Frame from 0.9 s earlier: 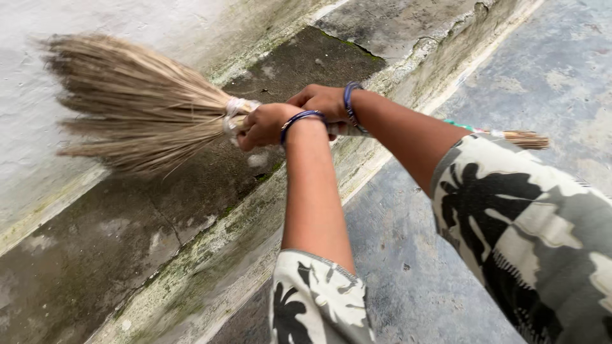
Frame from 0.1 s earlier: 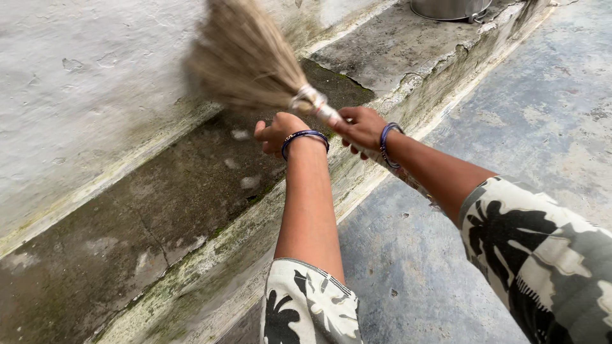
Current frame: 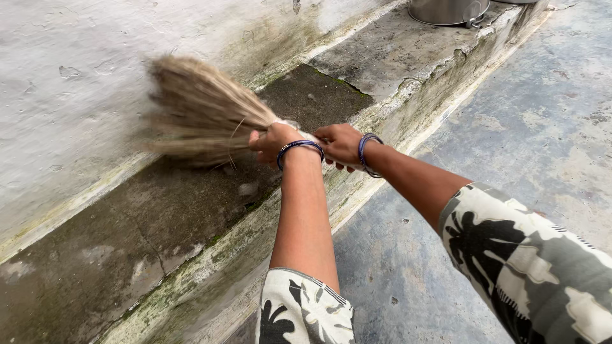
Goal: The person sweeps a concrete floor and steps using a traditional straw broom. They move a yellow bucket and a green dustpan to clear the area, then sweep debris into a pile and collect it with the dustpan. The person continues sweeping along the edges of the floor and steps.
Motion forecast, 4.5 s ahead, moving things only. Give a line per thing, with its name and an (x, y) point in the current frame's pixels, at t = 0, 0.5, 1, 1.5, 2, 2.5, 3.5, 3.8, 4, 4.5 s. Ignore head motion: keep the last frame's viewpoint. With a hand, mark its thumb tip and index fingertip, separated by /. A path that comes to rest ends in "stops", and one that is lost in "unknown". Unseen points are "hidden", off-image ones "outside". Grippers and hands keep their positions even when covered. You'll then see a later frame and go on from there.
straw broom: (301, 139) (375, 99) (402, 97) (430, 102) (368, 99) (387, 102) (535, 118) (591, 151) (578, 185) (440, 271)
left hand: (276, 133)/(260, 133) (298, 133)/(287, 128) (312, 134)/(300, 126) (314, 125)/(304, 115) (319, 127)/(308, 117) (339, 121)/(326, 109) (404, 118)/(390, 107) (426, 129)/(411, 113) (423, 136)/(420, 127) (377, 222)/(376, 218)
right hand: (315, 142)/(318, 143) (365, 103)/(370, 112) (390, 95)/(393, 110) (413, 105)/(419, 113) (369, 106)/(373, 113) (391, 103)/(394, 110) (526, 129)/(542, 134) (595, 160)/(601, 156) (581, 192)/(589, 201) (447, 273)/(445, 266)

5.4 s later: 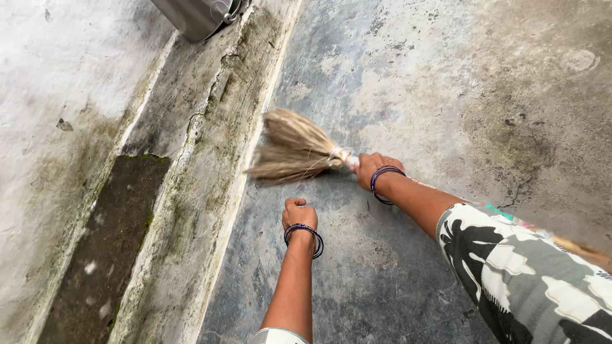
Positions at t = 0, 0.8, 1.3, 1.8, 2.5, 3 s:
straw broom: (354, 163) (357, 139) (390, 126) (419, 127) (523, 246) (499, 281)
left hand: (303, 212)/(299, 203) (293, 176)/(296, 173) (360, 147)/(360, 161) (434, 127)/(416, 119) (527, 258)/(544, 238) (500, 293)/(518, 275)
right hand: (353, 168)/(363, 166) (349, 152)/(362, 152) (383, 136)/(395, 142) (430, 139)/(433, 138) (517, 268)/(523, 273) outside/(517, 335)

